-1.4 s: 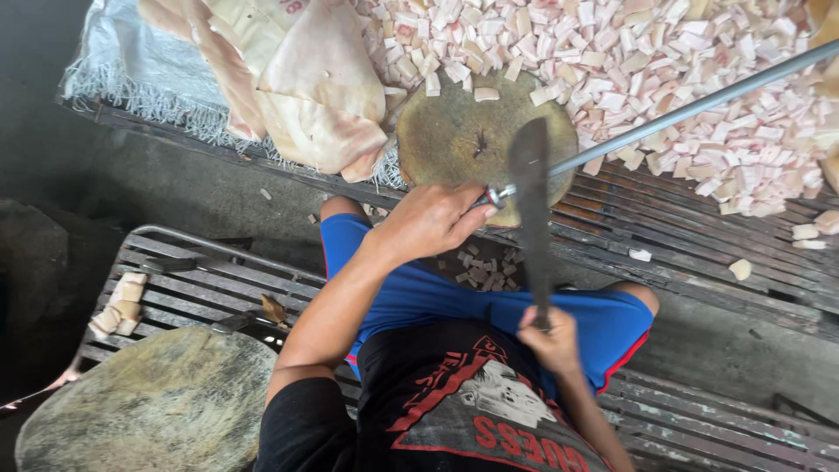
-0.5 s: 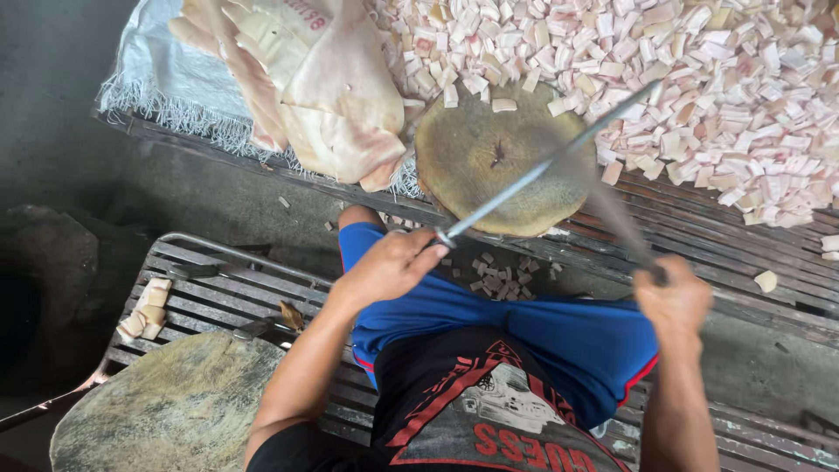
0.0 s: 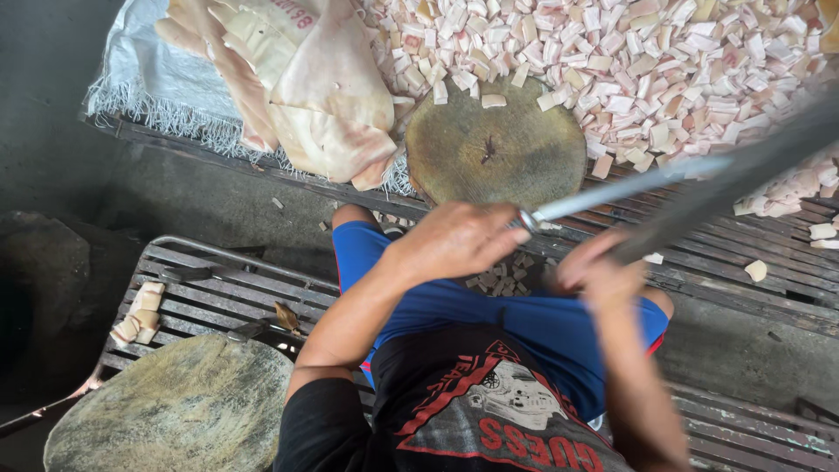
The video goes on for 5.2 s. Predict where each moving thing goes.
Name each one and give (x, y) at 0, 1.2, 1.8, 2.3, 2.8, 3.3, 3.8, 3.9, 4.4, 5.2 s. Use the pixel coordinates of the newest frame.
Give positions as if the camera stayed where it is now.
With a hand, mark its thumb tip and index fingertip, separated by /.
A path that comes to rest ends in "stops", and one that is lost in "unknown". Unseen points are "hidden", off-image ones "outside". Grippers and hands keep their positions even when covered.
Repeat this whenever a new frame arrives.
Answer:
large machete knife: (728, 184) (518, 59) (539, 96) (688, 89) outside (694, 185) (664, 171) (663, 172) (565, 193) (552, 186)
honing steel with red and black handle: (603, 194) (410, 71) stops
long sheet of pork skin: (302, 46) (305, 34) (284, 25) (440, 41) (756, 73) (634, 151) (626, 151) (604, 149) (566, 165) (568, 156)
left hand: (520, 236)/(507, 227) (380, 68)/(353, 42) (318, 22)/(304, 16) unknown
right hand: (582, 273)/(586, 274) (509, 195)/(512, 188) (547, 200)/(544, 192) (612, 208)/(610, 202) (815, 287)/(787, 285) (650, 259)/(641, 257) (637, 243)/(640, 237) (638, 243)/(656, 224) (567, 283)/(584, 252) (559, 271)/(573, 238)

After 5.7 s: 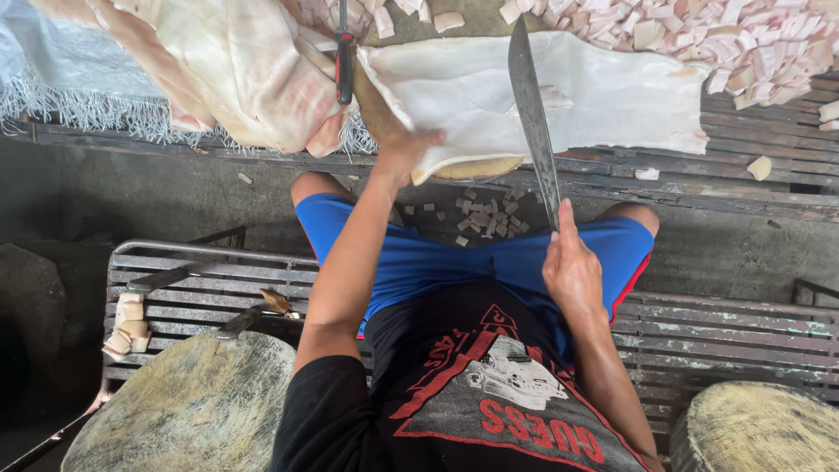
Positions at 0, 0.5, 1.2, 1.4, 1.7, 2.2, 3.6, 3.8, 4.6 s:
large machete knife: (535, 125) (635, 147) (524, 147) (507, 156) (688, 149) (530, 123) (634, 127) (642, 128) (636, 97)
long sheet of pork skin: (531, 98) (525, 106) (529, 119) (526, 124) (520, 121) (540, 117) (598, 110) (597, 108) outside
left hand: (444, 135)/(435, 123) (449, 142)/(427, 117) (440, 173)/(419, 140) (449, 179)/(427, 147) (447, 178)/(425, 148) (444, 185)/(428, 152) (540, 101)/(539, 47) (559, 111)/(552, 63) outside
right hand: (554, 241)/(567, 203) (619, 252)/(657, 222) (551, 256)/(563, 217) (539, 252)/(547, 212) (619, 259)/(679, 236) (552, 242)/(570, 202) (607, 225)/(638, 191) (611, 224)/(643, 190) (596, 211)/(635, 172)

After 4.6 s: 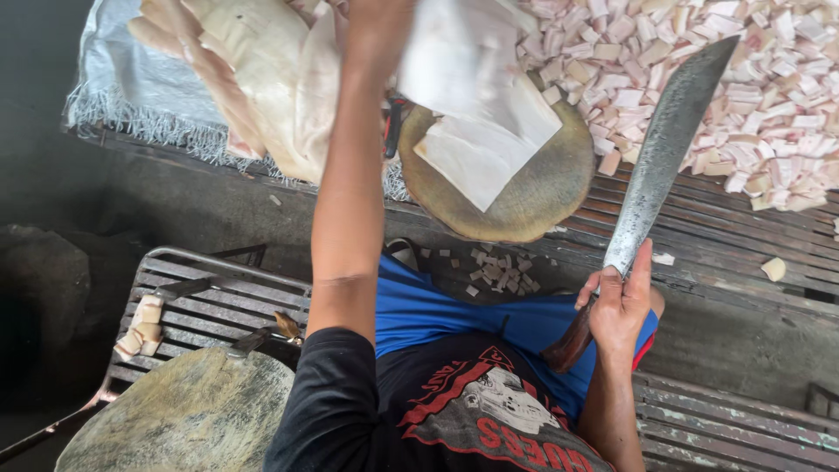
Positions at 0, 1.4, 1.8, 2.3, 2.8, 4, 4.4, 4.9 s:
large machete knife: (655, 170) (674, 203) (579, 197) (542, 198) (543, 206) (516, 186) (578, 162) (587, 179)
long sheet of pork skin: (459, 52) (407, 79) stops
square piece of pork skin: (488, 147) (562, 136) (475, 178) (470, 183) (470, 184) (456, 209) (459, 203) (498, 174)
bunch of pork skin strips: hidden hidden hidden hidden hidden (524, 175) (568, 162) (560, 149)
left hand: outside (545, 75)/(547, 51) (433, 177)/(417, 164) (444, 199)/(426, 173) (442, 205)/(426, 177) (430, 227)/(415, 194) (442, 210)/(435, 181) (478, 180)/(462, 143)
right hand: (610, 271)/(650, 239) (632, 285)/(674, 253) (583, 297)/(602, 261) (560, 293)/(575, 256) (566, 310)/(575, 271) (538, 284)/(551, 241) (583, 254)/(604, 218) (584, 278)/(608, 241)

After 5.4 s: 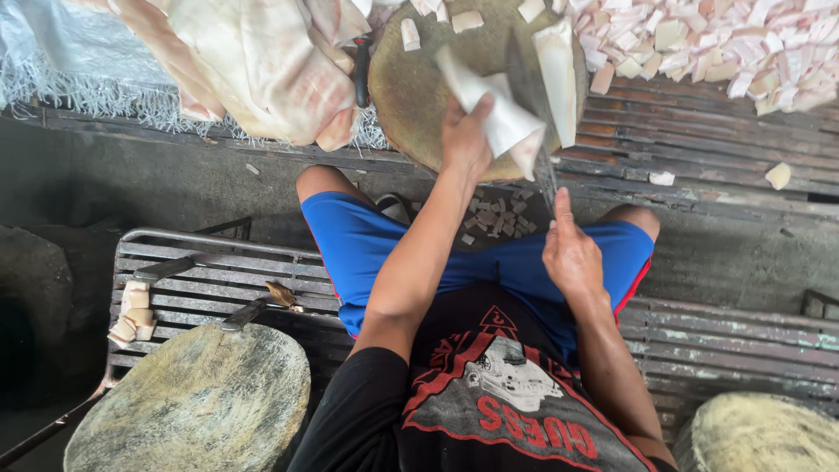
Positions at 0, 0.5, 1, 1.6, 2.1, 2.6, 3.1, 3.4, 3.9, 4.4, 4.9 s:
large machete knife: (532, 125) (561, 119) (527, 133) (684, 141) (537, 118) (648, 118) (542, 114) (526, 129) (592, 130) (541, 134) (547, 122)
square piece of pork skin: (496, 115) (482, 126) (482, 135) (483, 130) (480, 139) (488, 147) (460, 154) (469, 124) (449, 141) (435, 125) (474, 131)
left hand: (490, 99)/(476, 82) (448, 130)/(440, 110) (461, 153)/(442, 133) (456, 147)/(437, 126) (453, 161)/(439, 138) (458, 173)/(444, 151) (447, 164)/(431, 140) (464, 113)/(446, 92) (437, 154)/(415, 135) (434, 126)/(421, 91) (436, 88)/(433, 82)
right hand: (553, 227)/(565, 187) (573, 232)/(593, 190) (553, 240)/(565, 200) (625, 248)/(675, 227) (560, 236)/(574, 196) (586, 226)/(640, 201) (555, 217)/(575, 176) (549, 240)/(563, 197) (579, 257)/(613, 227) (568, 245)/(579, 202) (569, 236)/(584, 196)

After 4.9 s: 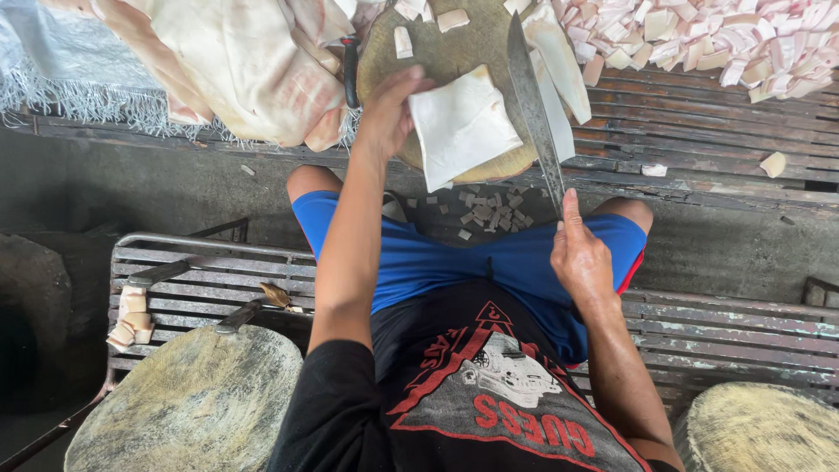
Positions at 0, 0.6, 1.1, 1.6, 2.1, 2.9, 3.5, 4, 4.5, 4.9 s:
large machete knife: (535, 115) (502, 127) (502, 139) (479, 118) (495, 135) (503, 110) (487, 116) (492, 107) (504, 96) (483, 115)
square piece of pork skin: (463, 126) (461, 125) (454, 135) (445, 152) (443, 157) (469, 132) (467, 135) (479, 121) (472, 115) (467, 142)
left hand: (422, 84)/(421, 78) (427, 129)/(419, 132) (430, 149)/(426, 149) (427, 162)/(425, 158) (423, 166)/(424, 159) (448, 147)/(447, 142) (453, 147)/(447, 148) (483, 119)/(480, 113) (458, 114)/(457, 107) (467, 158)/(444, 129)
right hand: (561, 229)/(574, 189) (542, 229)/(548, 187) (544, 248)/(549, 202) (532, 221)/(531, 179) (542, 233)/(544, 192) (533, 218)/(542, 176) (531, 224)/(537, 179) (527, 211)/(533, 167) (539, 196)/(546, 154) (522, 218)/(528, 177)

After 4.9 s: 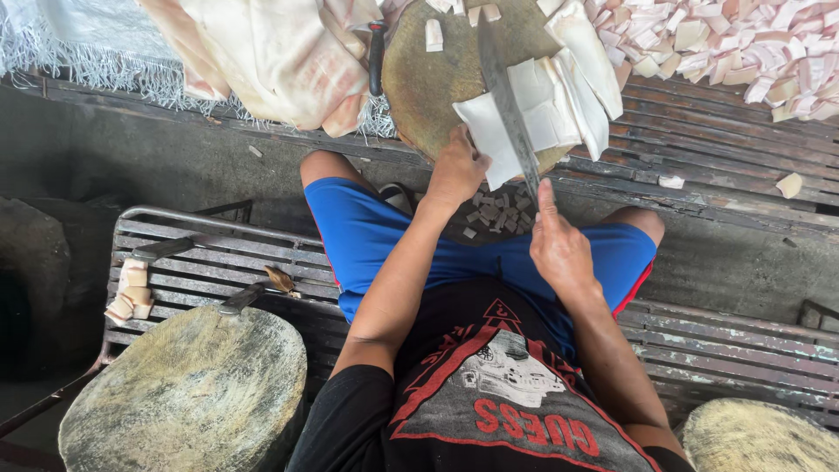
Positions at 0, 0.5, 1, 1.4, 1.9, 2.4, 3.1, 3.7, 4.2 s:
large machete knife: (509, 111) (702, 122) (527, 114) (664, 105) (672, 109) (650, 98) (569, 106) (588, 111) (618, 111)
bunch of pork skin strips: (574, 89) (574, 89) (574, 89) (602, 72) (589, 87) (550, 88) (465, 27) stops
strip of pork skin: hidden hidden (495, 154) (487, 136) (487, 136) (487, 136) (482, 133) (458, 123) (532, 137)
strip of pork skin: hidden hidden (531, 135) (531, 135) (531, 135) (531, 135) (511, 116) (494, 100) (494, 100)
left hand: (487, 154)/(466, 123) (466, 157)/(443, 125) (488, 124)/(479, 101) (508, 136)/(603, 73) (541, 122)/(605, 73) (524, 92)/(533, 92) (464, 118)/(482, 90) (455, 121)/(447, 115) (517, 137)/(530, 114)
right hand: (539, 220)/(550, 178) (589, 226)/(633, 201) (555, 217)/(570, 174) (628, 203)/(666, 170) (628, 206)/(666, 176) (614, 197)/(652, 163) (583, 208)/(600, 166) (587, 204)/(610, 166) (604, 216)/(633, 176)

